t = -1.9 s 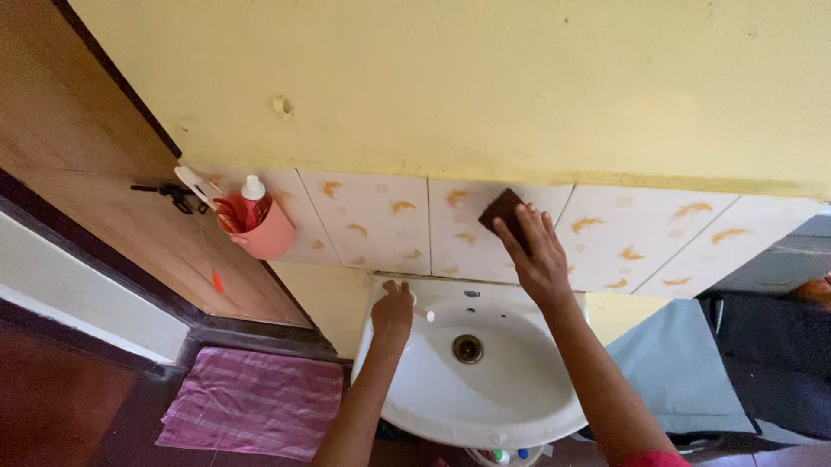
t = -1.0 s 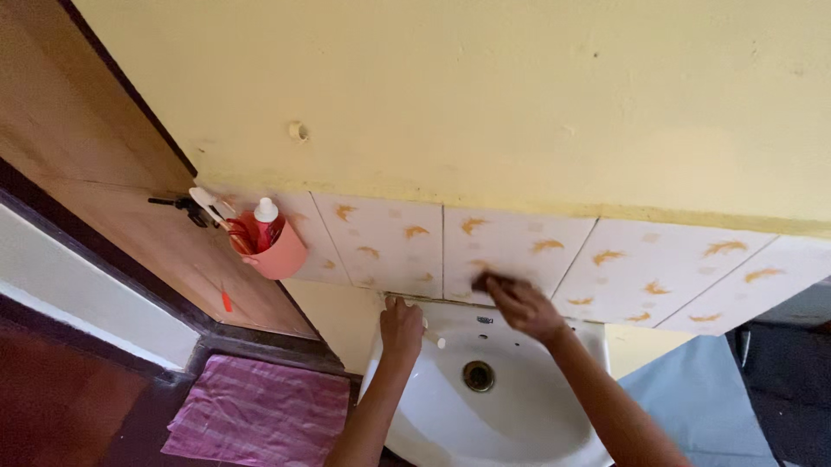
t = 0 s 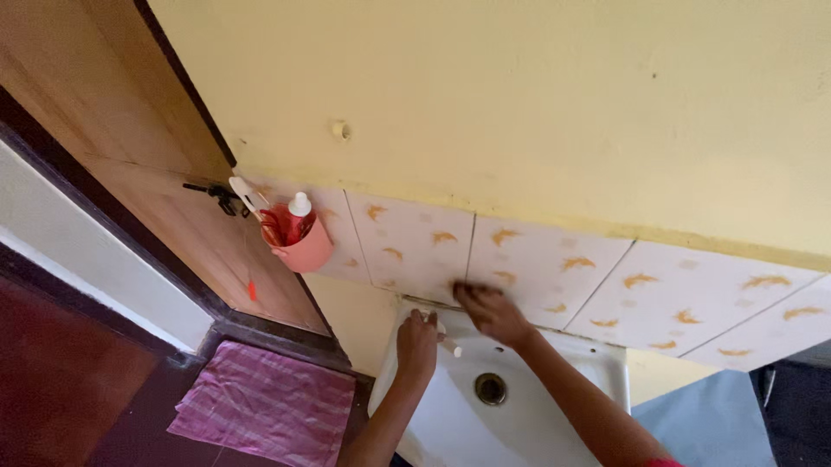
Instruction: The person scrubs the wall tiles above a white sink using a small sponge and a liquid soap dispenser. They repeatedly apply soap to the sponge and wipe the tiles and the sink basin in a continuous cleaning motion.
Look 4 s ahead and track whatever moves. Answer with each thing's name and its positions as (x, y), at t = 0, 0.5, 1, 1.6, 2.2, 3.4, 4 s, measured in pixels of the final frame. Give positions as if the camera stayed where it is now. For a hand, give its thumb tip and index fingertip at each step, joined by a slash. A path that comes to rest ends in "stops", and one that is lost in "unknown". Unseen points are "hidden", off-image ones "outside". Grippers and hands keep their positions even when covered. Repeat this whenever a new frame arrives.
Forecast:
dark brown scrub sponge: (462, 289) (500, 290) (502, 299) (528, 299) (537, 243) (436, 290) (446, 264)
right hand: (466, 299)/(455, 281) (505, 307)/(488, 291) (505, 316)/(489, 298) (531, 316)/(523, 299) (541, 266)/(531, 253) (443, 300)/(422, 286) (453, 282)/(438, 268)

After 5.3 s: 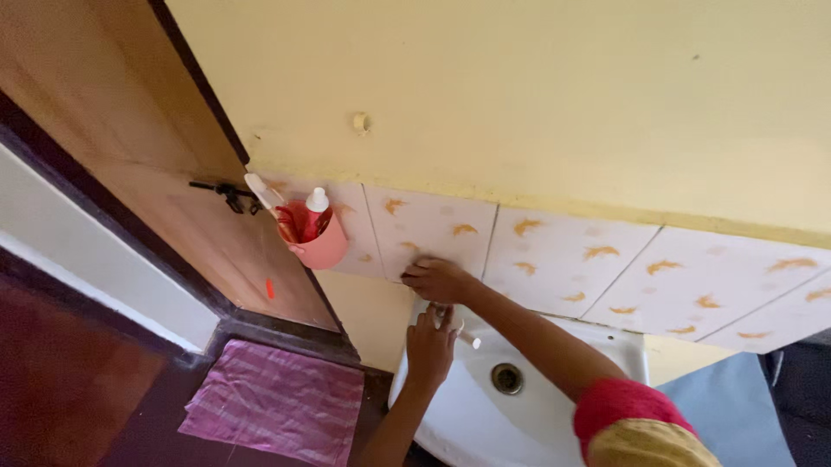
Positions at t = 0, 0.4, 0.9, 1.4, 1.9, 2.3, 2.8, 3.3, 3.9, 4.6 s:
dark brown scrub sponge: (413, 269) (488, 295) (398, 275) (507, 299) (412, 267) (398, 261) (548, 229) (498, 277) (479, 242) (371, 271)
left hand: (456, 335)/(450, 304) (457, 335)/(452, 308) (461, 335)/(453, 307) (462, 335)/(453, 311) (463, 338)/(454, 313) (463, 337)/(452, 316) (451, 317)/(450, 319) (448, 324)/(448, 323) (452, 331)/(449, 327) (463, 334)/(455, 311)
right hand: (427, 293)/(424, 286) (505, 313)/(482, 300) (414, 295)/(411, 289) (521, 318)/(498, 305) (419, 283)/(396, 266) (404, 275)/(381, 257) (545, 240)/(547, 228) (499, 297)/(489, 281) (489, 267)/(473, 252) (384, 284)/(386, 280)

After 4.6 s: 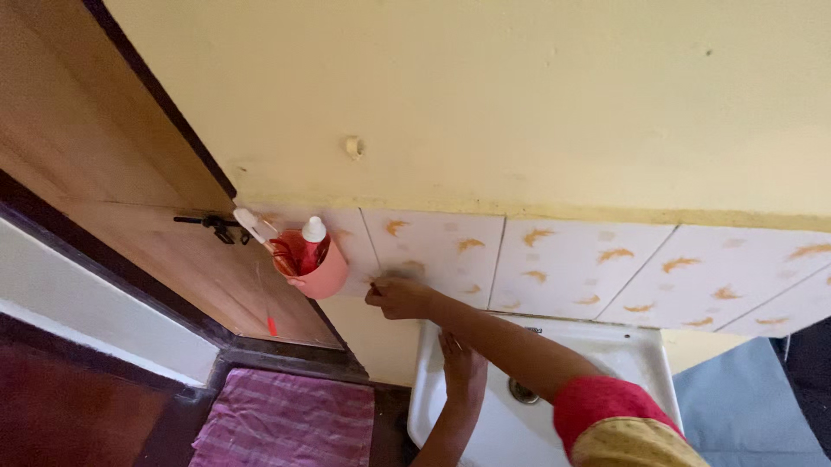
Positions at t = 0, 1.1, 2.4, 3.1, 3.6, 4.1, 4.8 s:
dark brown scrub sponge: (374, 287) (356, 280) (367, 296) (401, 273) (499, 249) (482, 253) (376, 248)
left hand: (474, 342)/(464, 319) (481, 350)/(468, 322) (477, 347)/(467, 324) (472, 342)/(459, 319) (457, 341)/(448, 327) (455, 326)/(455, 326) (461, 332)/(460, 328)
right hand: (388, 299)/(390, 294) (363, 297)/(348, 281) (383, 312)/(369, 302) (415, 283)/(393, 272) (509, 271)/(501, 258) (495, 278)/(488, 263) (380, 262)/(366, 252)

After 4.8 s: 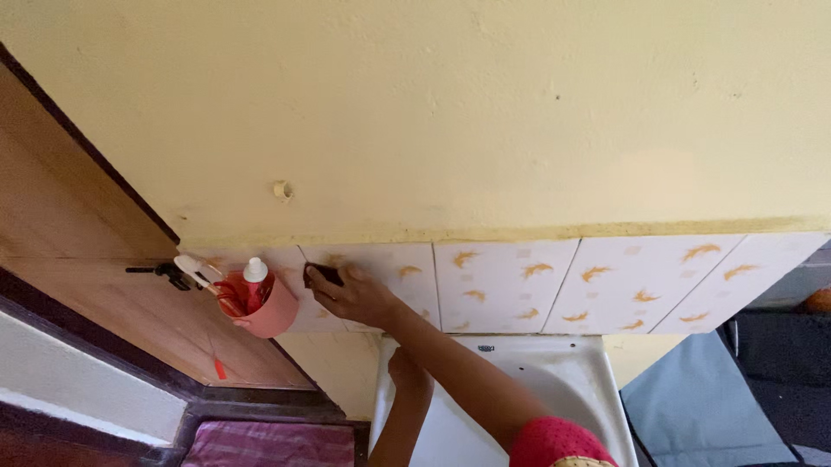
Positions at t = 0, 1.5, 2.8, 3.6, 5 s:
dark brown scrub sponge: (321, 275) (349, 305) (470, 312) (432, 272) (545, 317)
left hand: (421, 350)/(420, 347) (410, 360)/(407, 343) (421, 315)/(403, 318) (417, 359)/(399, 340) (413, 338)/(410, 343)
right hand: (326, 288)/(311, 280) (372, 322)/(357, 308) (471, 331)/(466, 315) (452, 281)/(444, 262) (548, 308)/(574, 306)

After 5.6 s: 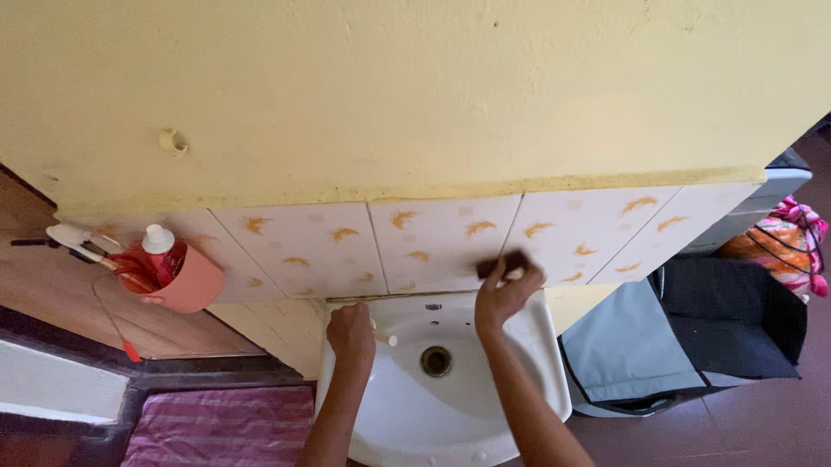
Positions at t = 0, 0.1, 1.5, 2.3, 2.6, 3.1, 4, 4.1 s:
dark brown scrub sponge: (501, 265) (505, 239) (533, 269) (453, 266) (495, 213) (487, 240) (494, 229) (488, 250)
left hand: (366, 320)/(361, 319) (365, 323)/(358, 318) (371, 325)/(357, 314) (369, 327)/(359, 315) (371, 325)/(360, 315) (364, 316)/(359, 298) (354, 305)/(355, 312) (355, 299)/(358, 310)
right hand: (498, 260)/(526, 253) (503, 243)/(528, 231) (536, 264)/(544, 268) (459, 271)/(450, 258) (496, 235)/(494, 223) (492, 247)/(490, 233) (497, 243)/(498, 226) (491, 259)/(490, 243)

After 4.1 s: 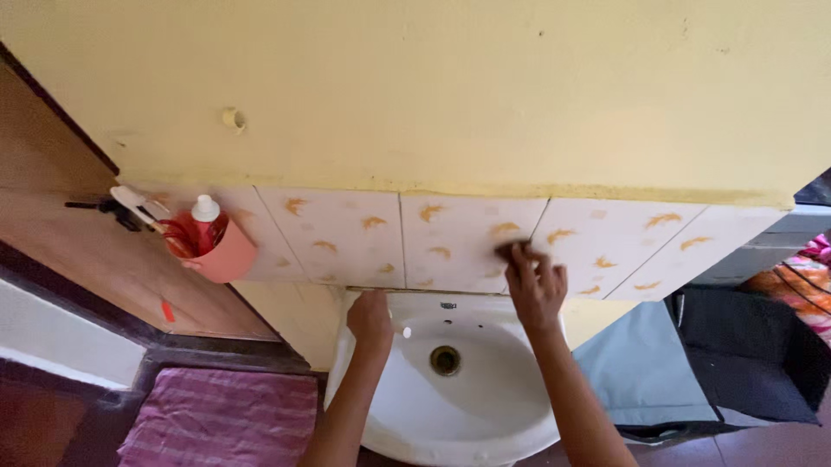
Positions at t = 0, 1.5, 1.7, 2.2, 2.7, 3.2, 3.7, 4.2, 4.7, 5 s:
dark brown scrub sponge: (512, 249) (482, 289) (482, 247) (497, 286) (491, 287) (480, 289) (446, 284) (410, 291) (417, 281) (418, 244)
left hand: (376, 291)/(378, 302) (383, 293)/(383, 304) (382, 302)/(384, 308) (382, 305)/(382, 307) (383, 300)/(383, 304) (382, 303)/(385, 308) (383, 301)/(385, 304) (384, 297)/(385, 308) (387, 310)/(388, 315) (385, 310)/(385, 311)
right hand: (514, 259)/(515, 243) (498, 280)/(477, 270) (496, 263)/(489, 253) (499, 297)/(484, 284) (492, 300)/(480, 286) (480, 300)/(464, 286) (458, 300)/(440, 287) (423, 306)/(409, 291) (420, 286)/(402, 274) (426, 267)/(412, 252)

